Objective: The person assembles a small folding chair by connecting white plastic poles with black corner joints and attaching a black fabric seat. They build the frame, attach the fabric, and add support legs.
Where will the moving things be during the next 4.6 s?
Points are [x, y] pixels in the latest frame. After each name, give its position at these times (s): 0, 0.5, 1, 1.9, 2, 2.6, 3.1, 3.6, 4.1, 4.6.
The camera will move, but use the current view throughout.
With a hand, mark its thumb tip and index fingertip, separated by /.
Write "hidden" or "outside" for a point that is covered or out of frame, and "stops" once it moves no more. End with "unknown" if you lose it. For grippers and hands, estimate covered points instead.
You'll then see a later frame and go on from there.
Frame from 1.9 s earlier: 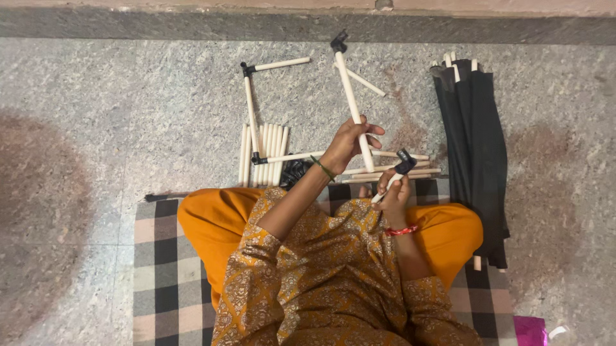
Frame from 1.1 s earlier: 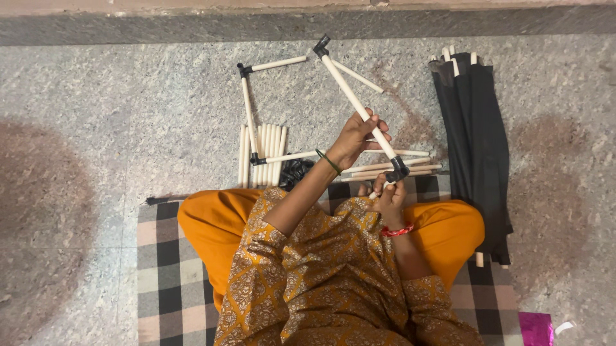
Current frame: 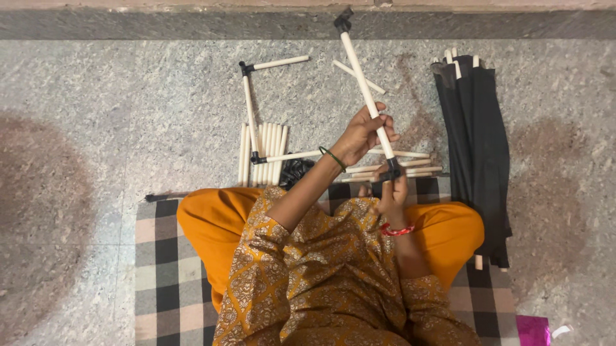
long white pole with black corner joint: [368, 93] [380, 102] [381, 96] [371, 124] [382, 121] [393, 121] [435, 110] [438, 105] [440, 102] [433, 107]
short white pole with black corner joint: [387, 177] [380, 187] [375, 186] [404, 195] [403, 187] [400, 190] [425, 186] [421, 177] [414, 184] [414, 188]
short white pole: [356, 75] [356, 75] [356, 75] [356, 75] [356, 75] [356, 75] [356, 75] [356, 49] [358, 68] [367, 61]
left hand: [383, 118]/[385, 110] [385, 117]/[389, 126] [385, 105]/[382, 99] [322, 54]/[311, 53] [328, 59]/[326, 33] [362, 57]/[364, 34] [374, 65]/[374, 45] [362, 68]/[359, 58] [349, 75]/[351, 68] [356, 69]/[356, 62]
right hand: [380, 178]/[381, 170] [387, 175]/[381, 183] [425, 176]/[408, 186] [398, 204]/[406, 195] [402, 211]/[413, 196] [411, 215]/[415, 200] [471, 200]/[455, 182] [467, 180]/[451, 176] [484, 176]/[459, 175] [481, 185]/[457, 176]

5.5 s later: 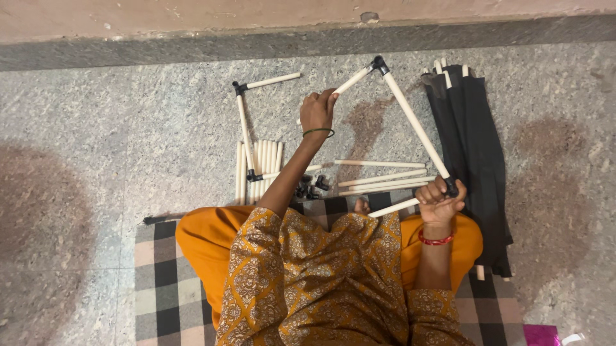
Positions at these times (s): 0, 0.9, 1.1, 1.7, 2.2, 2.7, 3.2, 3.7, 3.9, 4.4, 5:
long white pole with black corner joint: [416, 125] [379, 141] [370, 145] [369, 147] [364, 150] [363, 152] [408, 101] [401, 69] [404, 69] [400, 69] [413, 68]
short white pole with black corner joint: [404, 205] [398, 207] [394, 199] [406, 214] [397, 218] [397, 218] [414, 184] [399, 149] [405, 147] [398, 147] [406, 144]
short white pole: [343, 88] [299, 128] hidden hidden hidden hidden [365, 58] [368, 45] [376, 47] [377, 45] [388, 44]
U-shaped white pole frame with black joints: [245, 132] [245, 132] [245, 132] [245, 132] [245, 132] [245, 132] [245, 132] [244, 129] [242, 125] [267, 97] [287, 97]
left hand: [335, 95]/[334, 91] [338, 87]/[334, 80] [330, 75]/[330, 87] [326, 76]/[333, 83] [330, 69]/[336, 60] [327, 74]/[336, 70] [278, 115]/[257, 102] [252, 147]/[243, 147] [253, 140]/[246, 143] [274, 128]/[270, 115] [291, 126]/[299, 130]
right hand: [466, 197]/[445, 193] [439, 194]/[422, 205] [406, 225]/[406, 210] [398, 230]/[406, 201] [395, 223]/[398, 215] [388, 234]/[397, 210] [430, 173]/[419, 171] [424, 128]/[410, 134] [424, 123]/[411, 130] [411, 129]/[401, 127] [420, 127]/[412, 117]

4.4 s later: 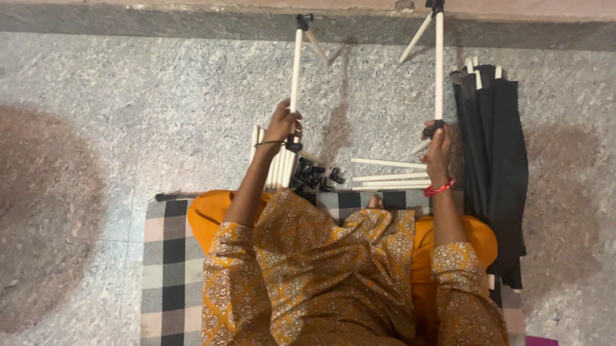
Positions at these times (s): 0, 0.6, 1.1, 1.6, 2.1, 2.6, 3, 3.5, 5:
long white pole with black corner joint: [439, 65] [497, 79] [504, 65] [502, 88] [419, 126] [389, 139] stops
short white pole with black corner joint: [422, 145] [441, 148] [450, 128] [440, 150] [440, 173] [423, 172] stops
short white pole: [416, 38] [432, 40] [442, 34] [433, 57] [425, 76] [410, 79] stops
U-shaped white pole frame with black joints: [295, 82] [335, 90] [345, 90] [351, 92] [352, 93] [348, 93] [334, 95] [341, 99] [307, 117]
black fabric panel on two poles: [506, 172] [506, 172] [506, 172] [506, 172] [506, 172] [506, 183] [507, 182] [508, 171] [454, 149]
left hand: [298, 114]/[294, 101] [316, 114]/[323, 119] [319, 117]/[325, 123] [324, 118]/[331, 122] [326, 119]/[332, 124] [325, 120]/[332, 124] [323, 119]/[330, 121] [328, 134]/[335, 132] [298, 162]/[310, 155]
right hand: [439, 128]/[428, 126] [448, 127]/[440, 116] [445, 122]/[435, 115] [428, 146]/[428, 140] [385, 173]/[394, 167] [478, 179]/[500, 170] [490, 180]/[520, 169] [538, 192]/[549, 180] [514, 192]/[520, 180]

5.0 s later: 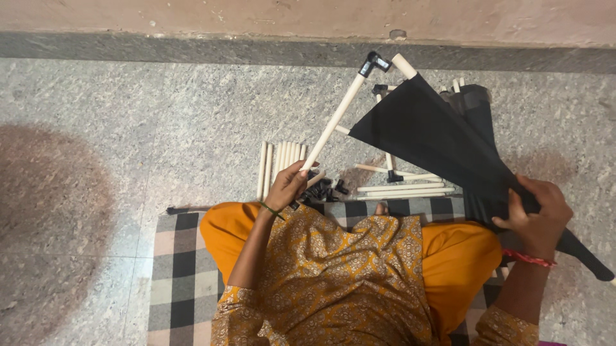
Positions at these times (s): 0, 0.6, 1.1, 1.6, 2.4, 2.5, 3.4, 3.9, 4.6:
long white pole with black corner joint: [389, 159] [389, 159] [389, 159] [389, 159] [389, 159] [389, 159] [400, 129] [517, 116] [535, 106]
short white pole with black corner joint: [420, 177] [420, 177] [420, 177] [420, 177] hidden hidden [435, 167] [465, 184] [475, 181]
short white pole: [394, 87] [394, 87] [394, 87] [394, 87] [394, 87] [394, 87] [463, 67] [498, 56] [505, 42]
U-shaped white pole frame with black joints: [330, 128] [322, 140] [311, 145] [313, 129] [260, 162] [261, 159] [214, 179] [219, 184] [231, 185]
black fabric panel on two poles: [457, 154] [456, 160] [450, 175] [427, 197] [425, 167] [422, 159] [352, 74] [344, 79] [372, 97]
left hand: [306, 172]/[317, 165] [307, 179]/[302, 173] [319, 151]/[316, 126] [322, 133]/[323, 131] [355, 130]/[344, 101] [367, 127]/[354, 112] [257, 85]/[248, 76] [259, 80]/[251, 75] [290, 90]/[280, 80]
right hand: [517, 193]/[522, 181] [522, 198]/[527, 190] [505, 201]/[506, 190] [487, 211]/[488, 200] [443, 152]/[447, 135] [443, 143]/[450, 123] [399, 156]/[408, 143] [489, 170]/[500, 161] [499, 164]/[514, 152]

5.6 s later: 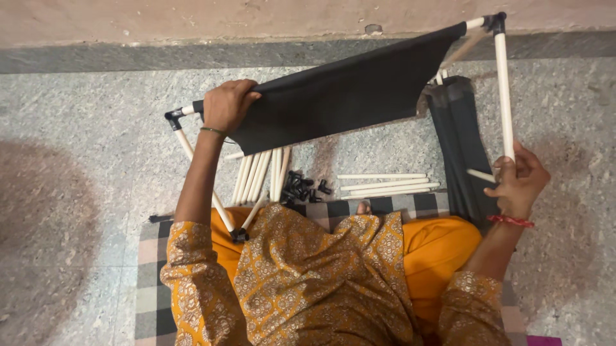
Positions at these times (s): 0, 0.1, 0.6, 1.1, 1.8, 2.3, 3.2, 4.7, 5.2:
long white pole with black corner joint: [504, 96] [503, 94] [508, 104] hidden hidden hidden [480, 92] [435, 58] [422, 58]
short white pole with black corner joint: [483, 176] [479, 176] [474, 175] [499, 163] [490, 200] [485, 210] [475, 176] [437, 136] [429, 128]
short white pole: [465, 47] [465, 43] [485, 39] [475, 42] [483, 70] [470, 89] [440, 72] [412, 48] [403, 32]
U-shaped white pole frame with black joints: [211, 190] [209, 189] [211, 185] [197, 162] [201, 159] [210, 160] [192, 98] [195, 72] [198, 76]
black fabric panel on two poles: [339, 96] [337, 93] [347, 90] [347, 106] [347, 105] [342, 107] [323, 75] [308, 58] [303, 54]
left hand: [260, 94]/[254, 84] [257, 93]/[250, 85] [267, 98]/[261, 89] [272, 102]/[263, 94] [274, 103]/[263, 96] [227, 181]/[217, 173] [193, 121]/[203, 118] [198, 115]/[203, 109] [211, 127]/[212, 118]
right hand: [505, 160]/[512, 144] [504, 158]/[511, 143] [493, 116]/[501, 101] [527, 51]/[524, 33] [502, 68]/[510, 59] [495, 76]/[498, 74] [482, 99]/[485, 77] [455, 106]/[448, 97] [397, 115]/[399, 108]

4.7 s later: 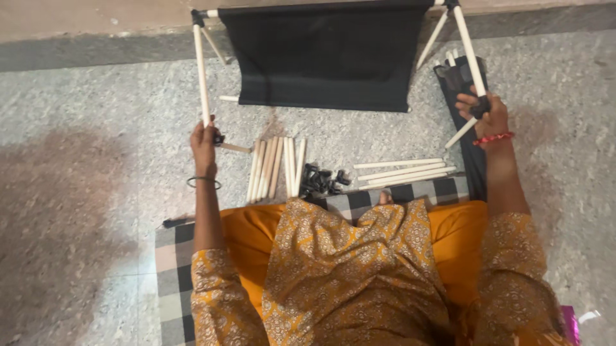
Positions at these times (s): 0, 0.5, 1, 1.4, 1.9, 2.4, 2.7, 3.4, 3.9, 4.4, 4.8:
long white pole with black corner joint: [469, 53] [457, 54] [457, 54] [457, 54] [457, 54] [457, 54] [457, 54] [457, 54] [457, 54] [477, 67] [483, 63]
short white pole: [432, 39] [424, 24] [424, 24] [424, 24] [424, 24] [424, 24] [424, 24] [424, 24] [424, 24] [445, 38] [450, 32]
black fabric panel on two poles: [325, 58] [318, 52] [331, 51] [324, 47] [325, 55] [326, 56] [329, 56] [334, 63] [331, 67] [341, 71] [346, 75]
left hand: [210, 124]/[214, 118] [224, 136]/[224, 126] [221, 133]/[224, 122] [222, 133]/[219, 118] [224, 130]/[220, 119] [225, 132]/[221, 120] [225, 132]/[220, 121] [216, 132]/[206, 117] [240, 143]/[240, 132] [245, 148]/[244, 137] [248, 153]/[248, 143]
right hand: [482, 100]/[474, 90] [420, 112]/[422, 105] [284, 108]/[277, 94] [309, 107]/[305, 99] [314, 116]/[301, 110] [321, 117]/[306, 111] [324, 119]/[305, 113] [318, 128]/[299, 118] [329, 127]/[319, 111] [469, 123]/[488, 105] [474, 122]/[487, 102]

